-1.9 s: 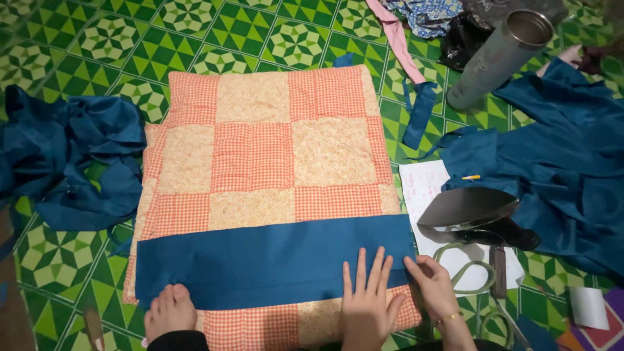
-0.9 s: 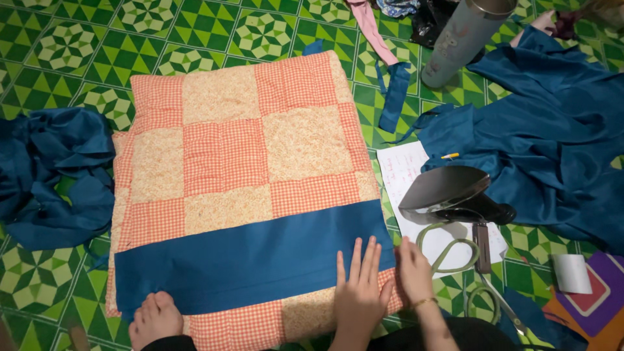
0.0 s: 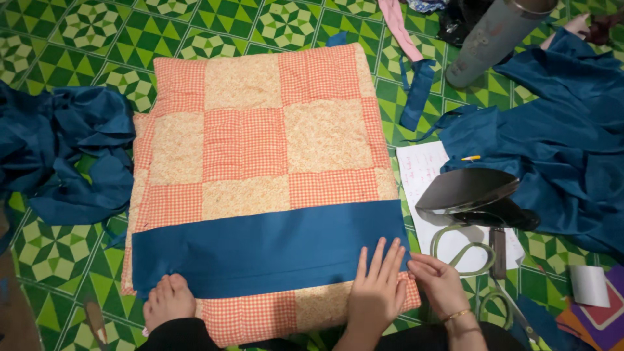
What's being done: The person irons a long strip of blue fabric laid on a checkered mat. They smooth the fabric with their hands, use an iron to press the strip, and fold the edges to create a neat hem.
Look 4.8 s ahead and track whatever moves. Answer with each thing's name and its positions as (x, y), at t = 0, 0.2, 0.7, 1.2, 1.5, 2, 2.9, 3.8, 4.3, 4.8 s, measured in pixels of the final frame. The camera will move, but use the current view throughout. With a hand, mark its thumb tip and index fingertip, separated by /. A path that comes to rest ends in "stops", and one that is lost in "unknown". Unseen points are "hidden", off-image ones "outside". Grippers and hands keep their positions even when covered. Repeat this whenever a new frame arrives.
left hand: (404, 281)/(398, 247) (406, 281)/(398, 247) (413, 283)/(406, 250) (416, 287)/(406, 253) (226, 264)/(212, 250) (185, 277)/(179, 276) (184, 281)/(180, 280) (186, 282)/(181, 279) (187, 279)/(180, 277) (400, 283)/(390, 252)
right hand: (414, 266)/(411, 256) (410, 258)/(408, 256) (423, 237)/(413, 244) (330, 267)/(320, 246) (270, 280)/(248, 269) (260, 281)/(238, 266) (219, 217)/(235, 210) (257, 305)/(230, 276) (294, 291)/(272, 262) (449, 246)/(451, 234)

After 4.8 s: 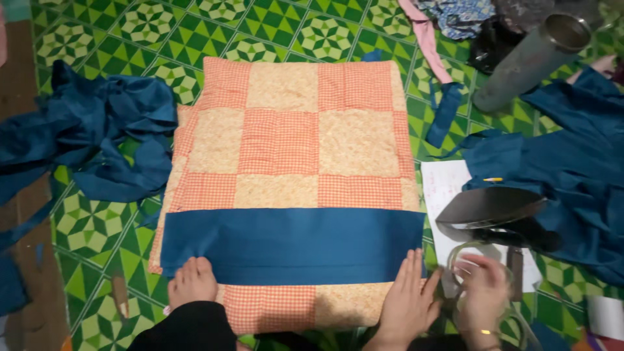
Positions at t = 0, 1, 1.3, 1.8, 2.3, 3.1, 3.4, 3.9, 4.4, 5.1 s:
black clothes iron: (497, 215) (354, 237) (323, 260) (331, 262) (344, 261) (364, 262) (366, 259) (366, 252) stops
left hand: (419, 294)/(412, 262) (234, 262)/(228, 251) (208, 264)/(204, 259) (209, 262)/(204, 256) (207, 259)/(201, 256) (210, 263)/(206, 258) (277, 280)/(275, 243) (249, 265)/(242, 234) (196, 246)/(176, 228) (180, 240)/(173, 249)
right hand: (471, 262)/(474, 251) (373, 235)/(371, 209) (326, 260)/(321, 242) (335, 261)/(335, 249) (351, 263)/(348, 244) (373, 262)/(371, 243) (377, 255)/(375, 236) (377, 250)/(374, 229) (386, 253)/(381, 230) (389, 256)/(385, 231)

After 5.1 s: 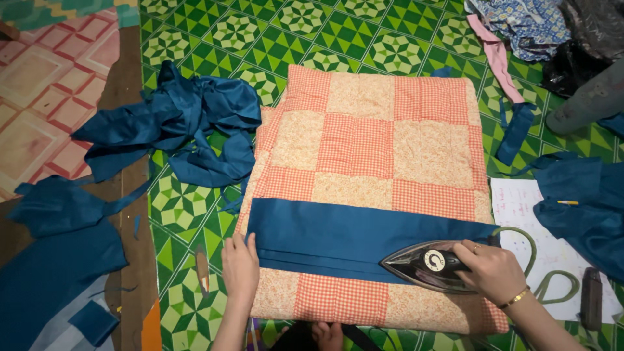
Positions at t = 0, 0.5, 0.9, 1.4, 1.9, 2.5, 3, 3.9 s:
left hand: (252, 236)/(243, 243) (251, 237)/(241, 247) (250, 239)/(245, 245) (249, 237)/(242, 237) (251, 237)/(235, 234) (247, 238)/(236, 232) (244, 239)/(239, 251) (261, 248)/(232, 256)

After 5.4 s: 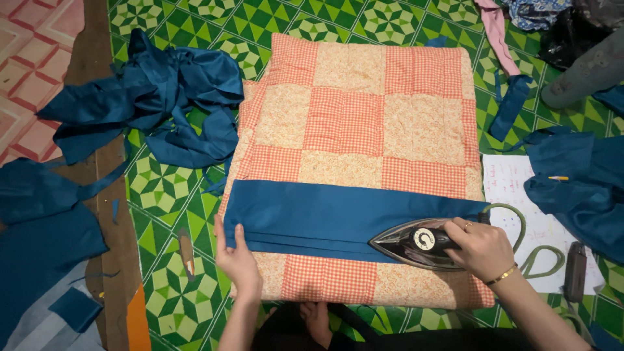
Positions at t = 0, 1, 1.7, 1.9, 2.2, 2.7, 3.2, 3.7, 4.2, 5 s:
long blue fabric strip: (355, 223) (352, 225) (349, 223) (348, 225) (349, 226) (350, 225) (345, 225) (333, 223) stops
black clothes iron: (429, 244) (457, 248) (468, 248) (468, 249) (459, 250) (424, 248) (399, 247) (395, 247) (456, 250) (461, 252)
left hand: (239, 226)/(215, 214) (239, 227)/(234, 217) (238, 227)/(233, 216) (238, 227)/(233, 217) (237, 228)/(232, 217) (236, 228)/(231, 217) (234, 226)/(228, 216) (220, 226)/(215, 217) stops
right hand: (446, 246)/(450, 229) (480, 253)/(482, 233) (491, 253)/(491, 233) (491, 254)/(492, 234) (478, 254)/(478, 232) (437, 253)/(437, 228) (403, 250)/(408, 231) (400, 251)/(404, 234) (476, 257)/(483, 238) (482, 256)/(483, 235)

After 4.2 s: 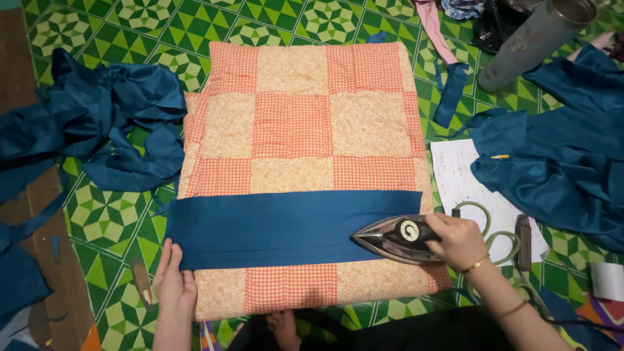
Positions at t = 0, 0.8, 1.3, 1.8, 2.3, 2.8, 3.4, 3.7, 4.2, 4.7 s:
long blue fabric strip: (295, 228) (296, 230) (298, 228) (299, 225) (298, 230) (295, 228) (294, 228) (297, 228) (308, 224) (313, 217)
black clothes iron: (408, 238) (414, 238) (377, 241) (340, 245) (375, 242) (408, 237) (433, 234) (482, 223) (304, 232) (279, 242)
right hand: (426, 242)/(429, 223) (433, 240)/(431, 219) (391, 245)/(389, 223) (350, 246)/(350, 228) (390, 242)/(389, 224) (429, 236)/(429, 220) (457, 233)/(456, 214) (504, 218)/(512, 202) (303, 229)/(311, 205) (278, 249)/(282, 225)

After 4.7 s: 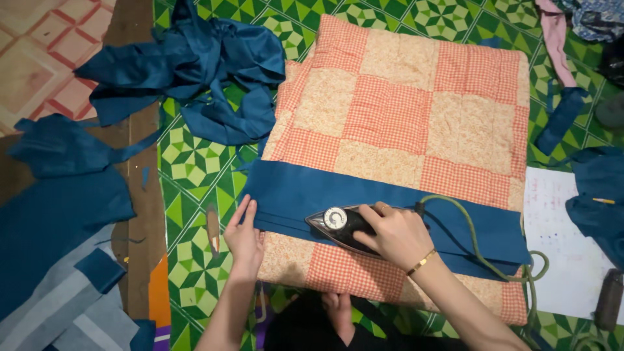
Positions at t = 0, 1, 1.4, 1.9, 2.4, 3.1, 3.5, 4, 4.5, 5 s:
long blue fabric strip: (385, 213) (380, 211) (380, 211) (380, 211) (380, 213) (380, 210) (383, 213) (381, 214) (371, 218) (353, 220)
black clothes iron: (358, 228) (373, 231) (357, 234) (354, 234) (350, 230) (337, 228) (322, 223) (330, 225) (406, 245) (521, 268)
left hand: (253, 206)/(249, 196) (264, 206)/(221, 197) (264, 205)/(224, 198) (261, 205)/(227, 197) (253, 204)/(228, 198) (249, 203)/(228, 197) (246, 201)/(227, 194) (247, 200)/(229, 196) (244, 201)/(227, 197) (234, 204)/(213, 198)
right hand: (356, 235)/(365, 213) (376, 239)/(388, 213) (357, 242)/(367, 219) (353, 242)/(360, 223) (345, 239)/(354, 221) (332, 234)/(338, 216) (315, 229)/(323, 211) (323, 231)/(330, 211) (403, 253)/(412, 235) (544, 276)/(563, 262)

